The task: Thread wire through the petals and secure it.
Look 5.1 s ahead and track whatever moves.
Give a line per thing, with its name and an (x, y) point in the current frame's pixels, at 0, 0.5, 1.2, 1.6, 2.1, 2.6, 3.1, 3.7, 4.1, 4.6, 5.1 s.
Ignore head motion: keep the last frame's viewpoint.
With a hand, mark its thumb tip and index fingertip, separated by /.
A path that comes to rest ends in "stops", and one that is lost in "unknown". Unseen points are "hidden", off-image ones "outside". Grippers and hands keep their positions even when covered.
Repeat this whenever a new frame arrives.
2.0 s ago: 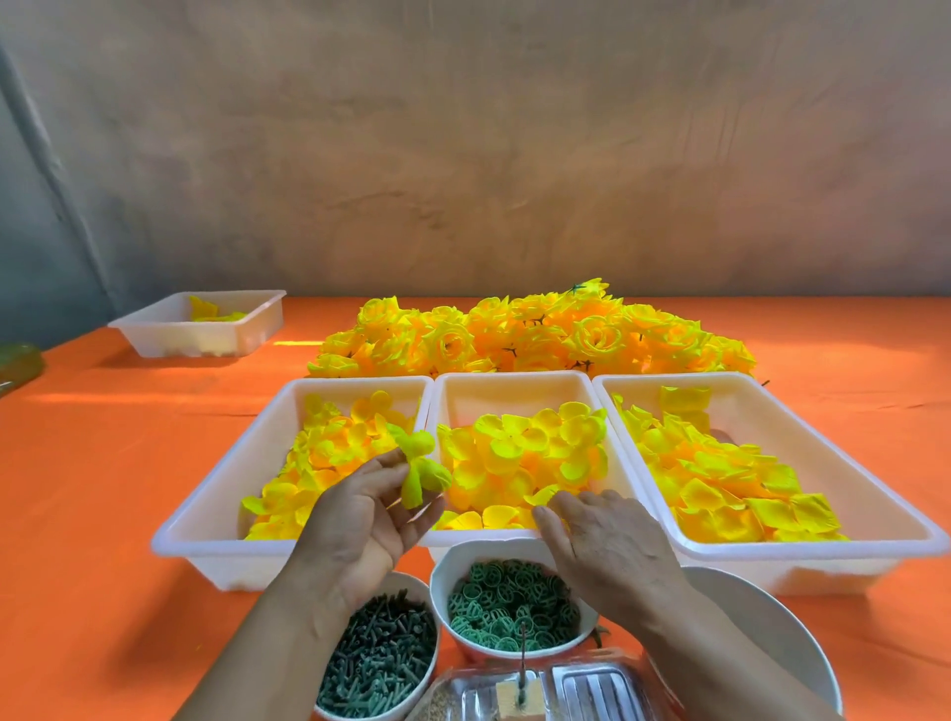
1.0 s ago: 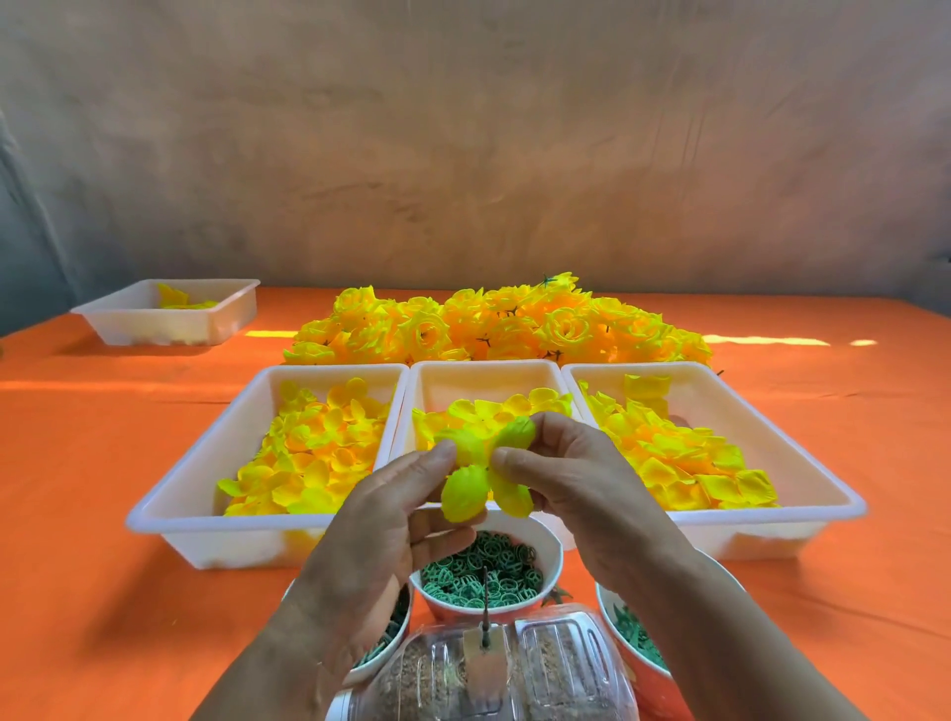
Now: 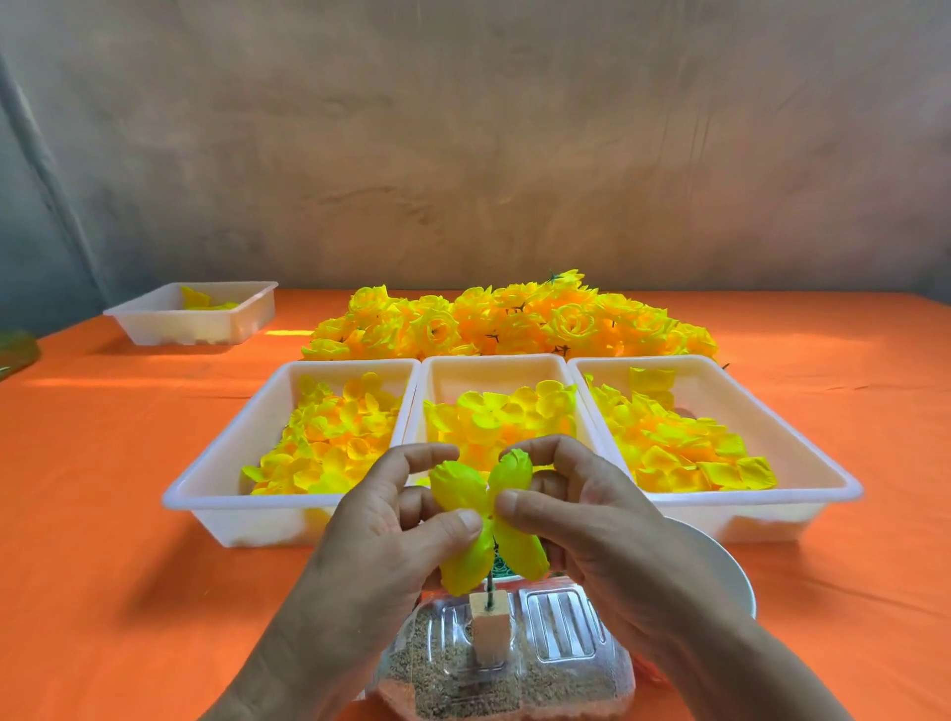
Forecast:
small yellow four-lobed petal piece: (489, 516) (488, 524) (487, 527) (484, 530) (490, 564) (491, 583) (492, 593) (489, 603) (501, 597) (499, 595) (495, 592)
left hand: (481, 526)/(467, 452) (485, 536)/(465, 468) (476, 535)/(466, 468) (472, 543)/(465, 473) (481, 573)/(475, 507) (484, 584)/(488, 527) (485, 598)/(492, 544) (463, 582)/(470, 500) (567, 624)/(554, 609) (557, 614)/(546, 607) (553, 585)/(540, 609)
right hand: (491, 504)/(493, 463) (489, 508)/(492, 478) (489, 517)/(495, 480) (489, 520)/(494, 480) (490, 533)/(499, 491) (491, 551)/(494, 516) (504, 599)/(486, 536) (531, 542)/(535, 507) (562, 452)/(553, 453) (493, 533)/(476, 539) (490, 538)/(471, 536)

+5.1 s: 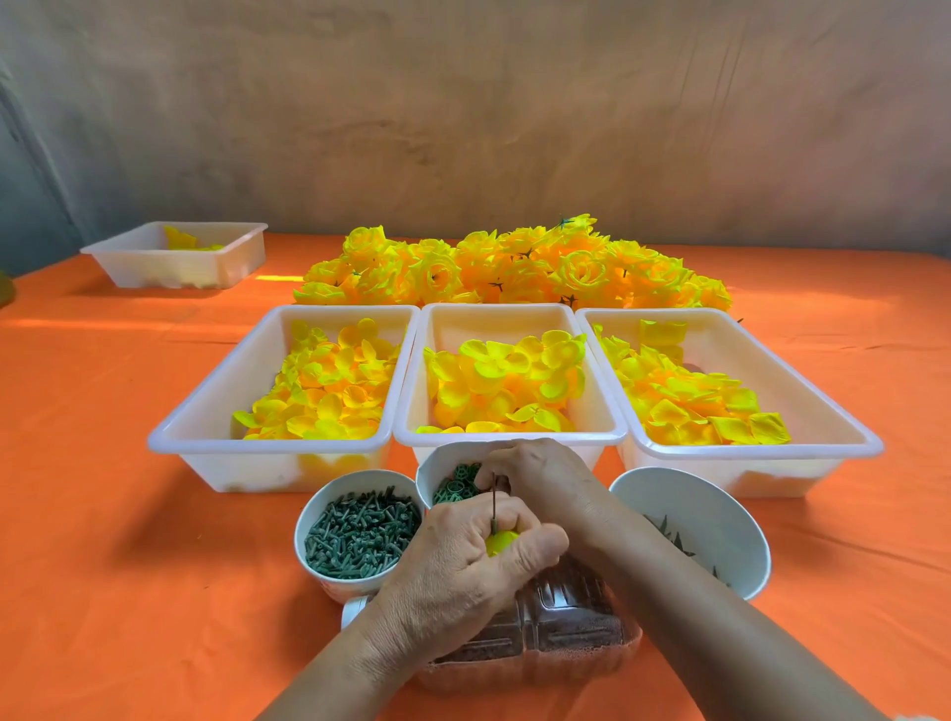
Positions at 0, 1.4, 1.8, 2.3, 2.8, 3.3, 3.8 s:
small green plastic ring: hidden (513, 441) (497, 457) (494, 475) (492, 477) (492, 518) (485, 525)
left hand: (566, 537)/(548, 560) (545, 530)/(550, 553) (539, 530)/(545, 545) (539, 528)/(544, 539) (543, 524)/(548, 545) (535, 547)/(542, 531) (544, 557)/(545, 470)
right hand: (493, 488)/(473, 486) (505, 455)/(503, 435) (493, 482)/(479, 449) (494, 500)/(475, 466) (493, 500)/(470, 468) (497, 550)/(481, 522) (494, 525)/(471, 504)

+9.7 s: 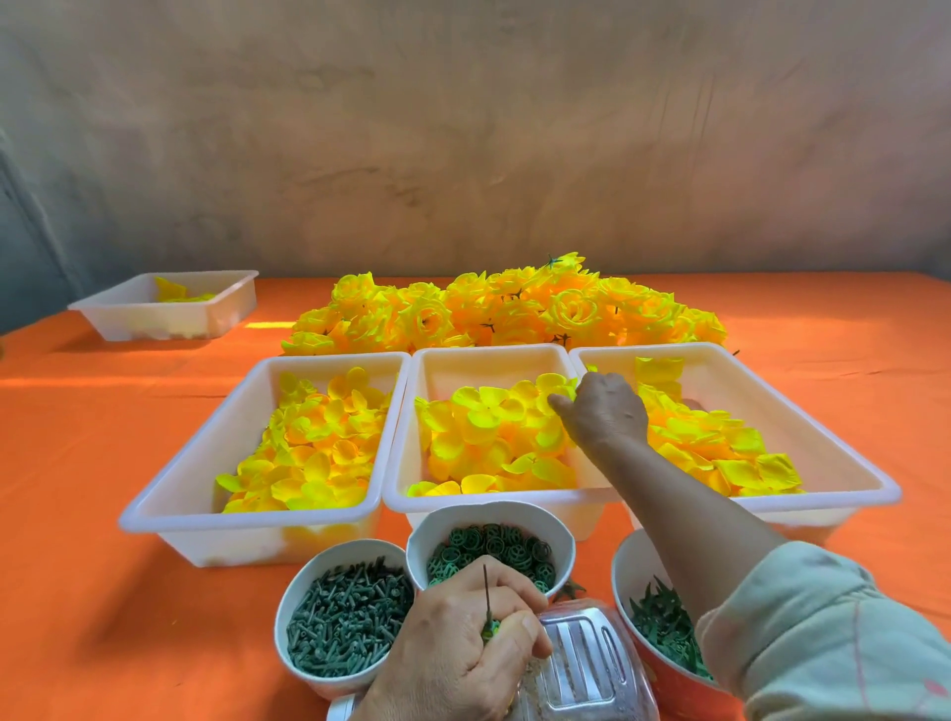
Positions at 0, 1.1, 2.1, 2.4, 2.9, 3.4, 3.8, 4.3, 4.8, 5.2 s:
rounded yellow petal piece: hidden (515, 457) (484, 550) (482, 552) (482, 628) (473, 630) (491, 649) (498, 649) hidden hidden

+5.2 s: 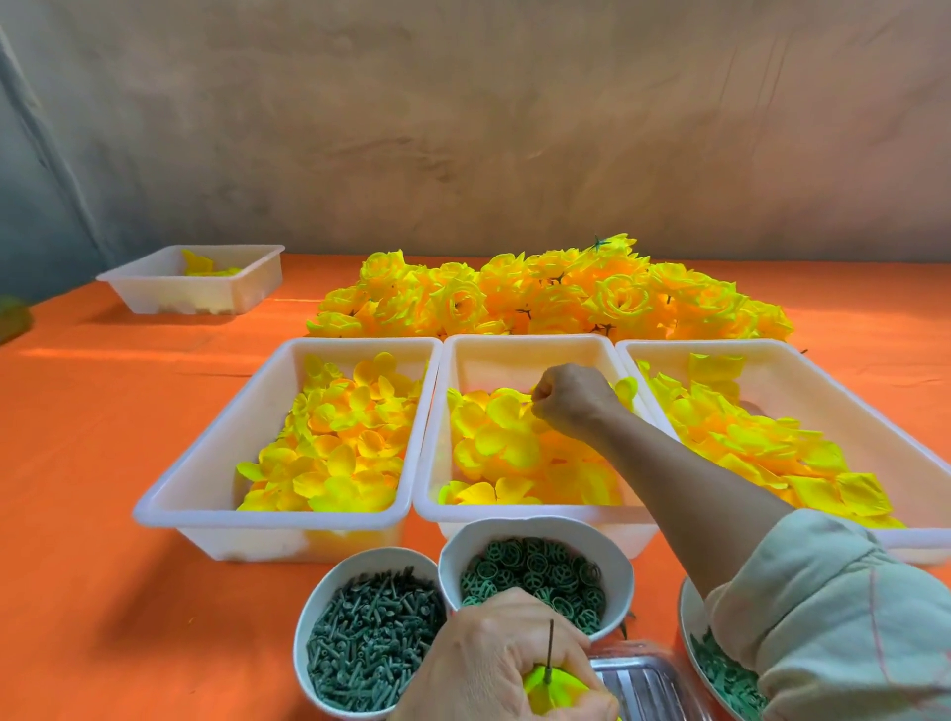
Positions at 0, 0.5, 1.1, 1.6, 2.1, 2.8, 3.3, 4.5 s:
rounded yellow petal piece: hidden hidden hidden (549, 674) (549, 681) outside outside hidden
rounded yellow petal piece: hidden hidden hidden (539, 556) (561, 622) (574, 704) (558, 700) outside

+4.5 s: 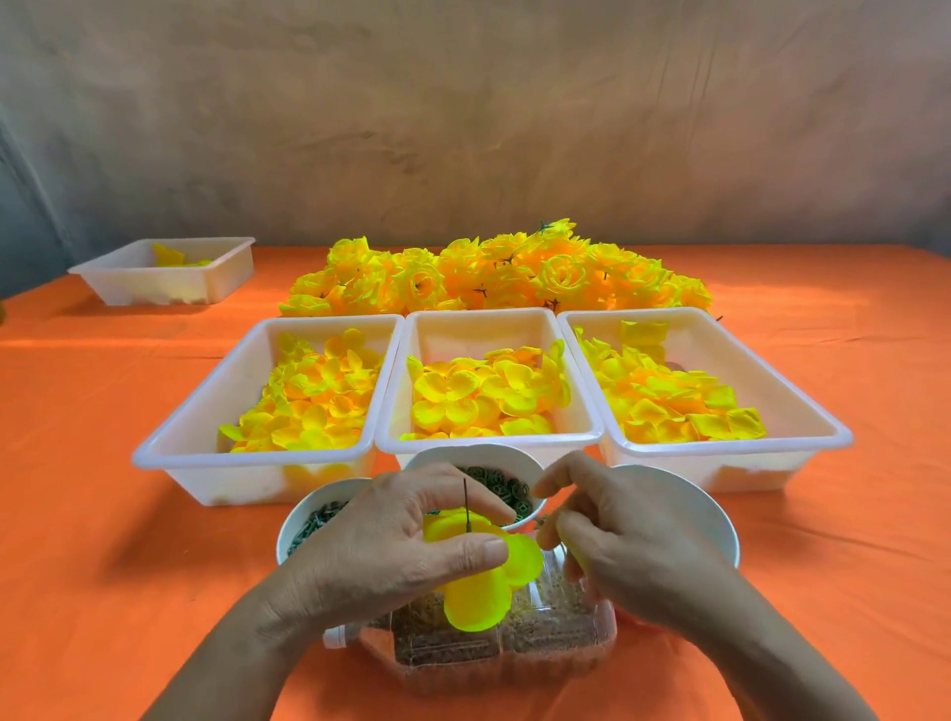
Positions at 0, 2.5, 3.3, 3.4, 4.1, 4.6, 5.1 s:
large squarish yellow petal piece: hidden hidden hidden hidden (624, 364) (638, 328) (552, 366)
left hand: (514, 552)/(525, 507) (530, 555)/(523, 542) (514, 573)/(514, 557) (516, 573)/(514, 555) (512, 556)/(511, 545) (510, 562)/(509, 550) (517, 559)/(515, 548)
right hand: (563, 512)/(531, 502) (517, 536)/(501, 487) (561, 419)/(549, 412) (603, 369)/(588, 360) (635, 377)/(624, 355) (652, 314)/(658, 294) (574, 349)/(581, 345)

